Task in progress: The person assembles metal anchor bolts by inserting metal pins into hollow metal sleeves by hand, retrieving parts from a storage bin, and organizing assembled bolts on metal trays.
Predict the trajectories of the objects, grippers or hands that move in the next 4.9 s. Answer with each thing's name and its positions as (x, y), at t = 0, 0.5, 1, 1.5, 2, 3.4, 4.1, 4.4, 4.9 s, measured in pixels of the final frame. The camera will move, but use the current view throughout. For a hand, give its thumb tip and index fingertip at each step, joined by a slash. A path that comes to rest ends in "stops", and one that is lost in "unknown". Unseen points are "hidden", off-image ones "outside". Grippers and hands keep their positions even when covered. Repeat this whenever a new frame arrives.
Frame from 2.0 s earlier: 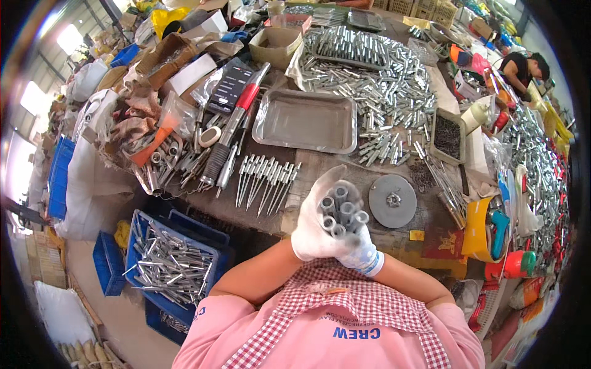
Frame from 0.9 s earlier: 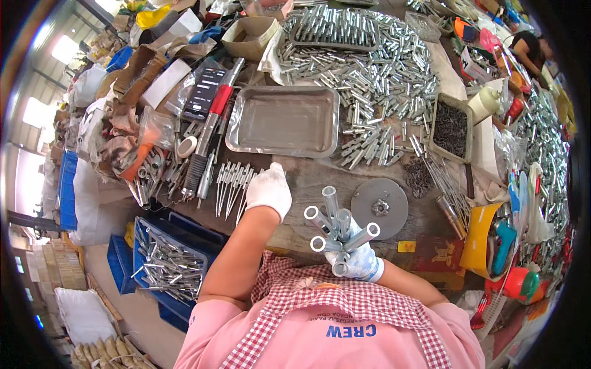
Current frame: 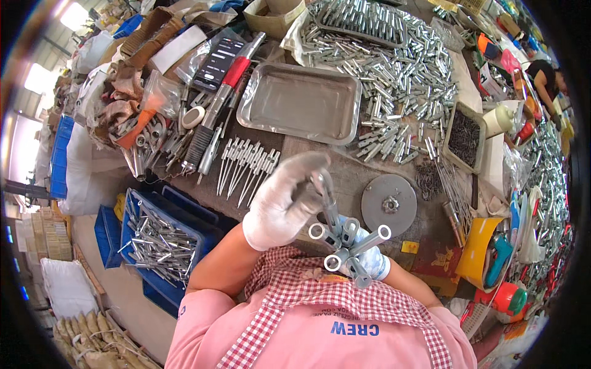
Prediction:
bunch of hollow metal sleeves: (344, 242) (353, 239) (353, 225) (347, 224) (341, 230) (339, 224) (346, 220) (348, 228) (344, 226)
metal pin: (267, 173) (267, 173) (260, 167) (250, 157) (281, 185) hidden hidden hidden hidden
metal pin: hidden hidden hidden hidden hidden (275, 155) (332, 216) hidden hidden
left hand: (326, 210)/(321, 152) (221, 135)/(229, 127) (274, 163)/(271, 161) (233, 151)/(203, 103) (271, 187)/(220, 143) (272, 160)/(267, 144) (334, 235)/(331, 183) (339, 249)/(342, 234) (259, 169)/(255, 165)
right hand: (327, 265)/(324, 220) (332, 259)/(327, 227) (332, 253)/(331, 214) (330, 250)/(333, 212) (325, 255)/(335, 207) (326, 254)/(327, 203) (330, 251)/(319, 213) (325, 256)/(314, 220) (326, 256)/(322, 220)

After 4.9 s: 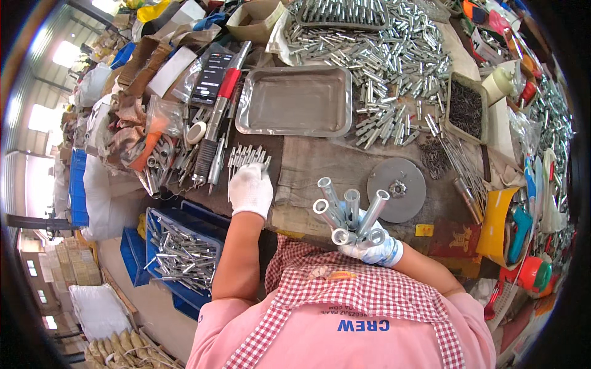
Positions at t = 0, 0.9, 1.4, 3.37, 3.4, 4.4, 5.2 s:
bunch of hollow metal sleeves: (351, 216) (344, 217) (344, 239) (329, 224) (330, 224) (336, 207) (342, 208)
metal pin: hidden hidden hidden hidden hidden (268, 203) (317, 225)
left hand: (265, 172)/(261, 169) (265, 167)/(263, 154) (267, 199)/(243, 134) (260, 163)/(257, 165) (259, 163)/(256, 165) (276, 212)/(223, 149) (327, 236)/(316, 203)
right hand: (337, 248)/(329, 213) (336, 255)/(320, 219) (337, 267)/(319, 237) (334, 250)/(318, 213) (333, 250)/(317, 212) (335, 237)/(326, 202) (331, 230)/(329, 201)

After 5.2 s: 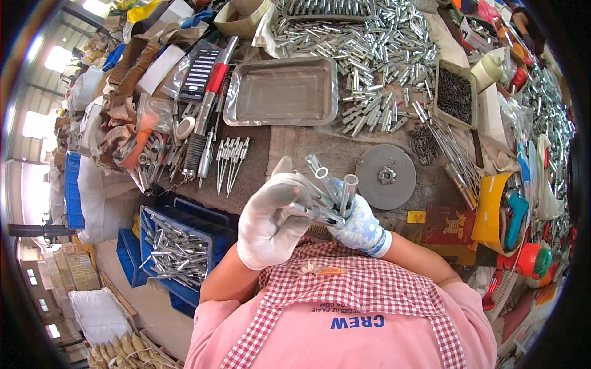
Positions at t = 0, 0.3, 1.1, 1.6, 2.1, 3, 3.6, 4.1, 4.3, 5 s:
bunch of hollow metal sleeves: (331, 196) (339, 210) (331, 218) (328, 213) (319, 210) (307, 213) (313, 223) (325, 196) (317, 185) (297, 121)
metal pin: (240, 161) (240, 161) (240, 161) (240, 161) (250, 159) (283, 156) hidden hidden hidden hidden
left hand: (313, 222)/(298, 186) (323, 233)/(329, 206) (315, 259)/(311, 235) (321, 236)/(324, 216) (244, 152)/(241, 154) (279, 175)/(240, 104) (314, 203)/(326, 180) (324, 277)/(247, 173) (355, 222)/(265, 167) (324, 208)/(326, 195)
right hand: (321, 218)/(317, 190) (321, 234)/(307, 214) (318, 237)/(299, 215) (320, 234)/(298, 216) (319, 237)/(312, 194) (312, 230)/(315, 189) (314, 234)/(314, 194) (313, 223)/(316, 176) (322, 192)/(317, 167) (306, 216)/(307, 177)

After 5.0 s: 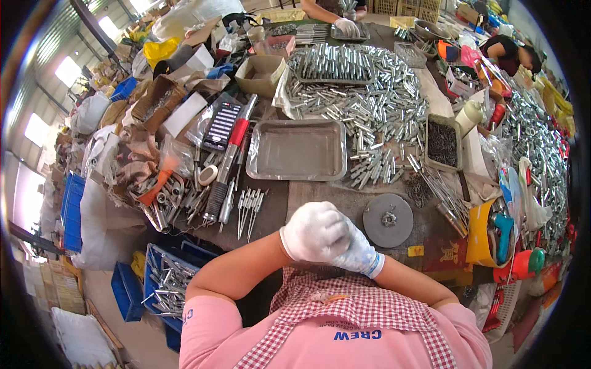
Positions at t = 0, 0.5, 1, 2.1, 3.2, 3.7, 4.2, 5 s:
bunch of hollow metal sleeves: (313, 175) (302, 146) (324, 160) (318, 149) stops
bunch of hollow metal sleeves: hidden hidden hidden hidden hidden (270, 287) (285, 280) (284, 278)
left hand: (341, 245)/(344, 233) (313, 112)/(310, 114) (342, 127)/(325, 131) (290, 185)/(272, 160) (190, 275)/(188, 274) (265, 300)/(267, 285) (171, 263)/(169, 259) (170, 279)/(167, 282)
right hand: (323, 254)/(322, 222) (336, 248)/(339, 208) (336, 243)/(339, 210) (350, 243)/(346, 226) (307, 287)/(294, 279) (268, 272)/(256, 275) (280, 267)/(268, 269) (279, 266)/(273, 260)

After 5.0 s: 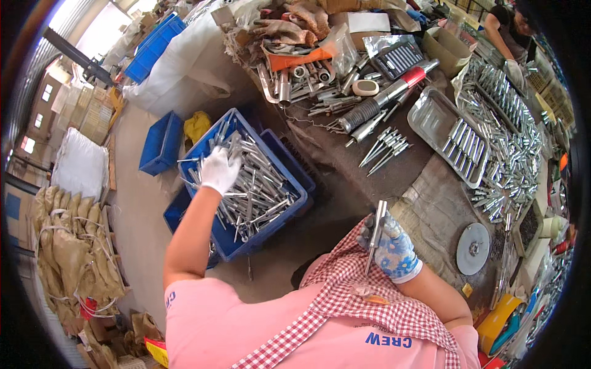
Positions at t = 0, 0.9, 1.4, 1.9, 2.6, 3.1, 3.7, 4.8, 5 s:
bunch of hollow metal sleeves: (376, 235) (380, 235) (381, 238) (379, 245) (393, 238) (404, 231) (428, 240) (498, 254) (488, 252)
hollow metal sleeve: hidden hidden hidden hidden hidden (324, 184) (466, 214) (429, 196) (421, 172)
left hand: (237, 158)/(229, 158) (264, 147)/(267, 151) (267, 151)/(265, 158) (260, 154)/(259, 156) (239, 160)/(233, 154) (314, 136)/(332, 107) (433, 181)/(446, 175) (420, 209)/(417, 199) (413, 189)/(410, 169)
right hand: (384, 222)/(377, 211) (389, 222)/(372, 210) (385, 225)/(369, 208) (388, 233)/(372, 216) (401, 226)/(396, 213) (411, 218)/(407, 204) (454, 222)/(447, 212) (489, 242)/(505, 239) (474, 240)/(489, 235)

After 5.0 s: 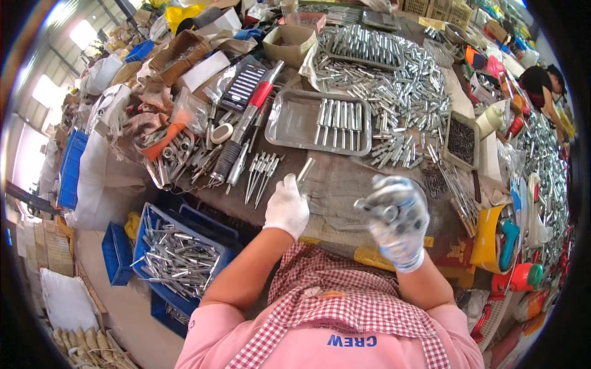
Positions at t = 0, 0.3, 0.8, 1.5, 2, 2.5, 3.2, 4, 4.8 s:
bunch of hollow metal sleeves: (392, 212) (358, 212) (366, 196) (348, 206) (341, 200) (344, 202) (353, 212) (348, 226) (354, 230)
metal pin: hidden hidden (269, 174) (269, 174) (269, 174) (269, 174) (285, 170) (283, 163) (335, 187)
left hand: (305, 192)/(291, 177) (345, 211)/(321, 163) (358, 195)/(344, 156) (365, 223)/(347, 171) (361, 210)/(343, 171) (338, 237)/(323, 175) (287, 165)/(282, 152) (284, 164)/(238, 121) (342, 203)/(340, 167)
right hand: (368, 211)/(378, 198) (337, 219)/(343, 198) (343, 212)/(347, 189) (363, 189)/(350, 178) (360, 195)/(341, 183) (327, 233)/(329, 209) (344, 232)/(347, 207) (352, 221)/(348, 221) (345, 248)/(348, 212)

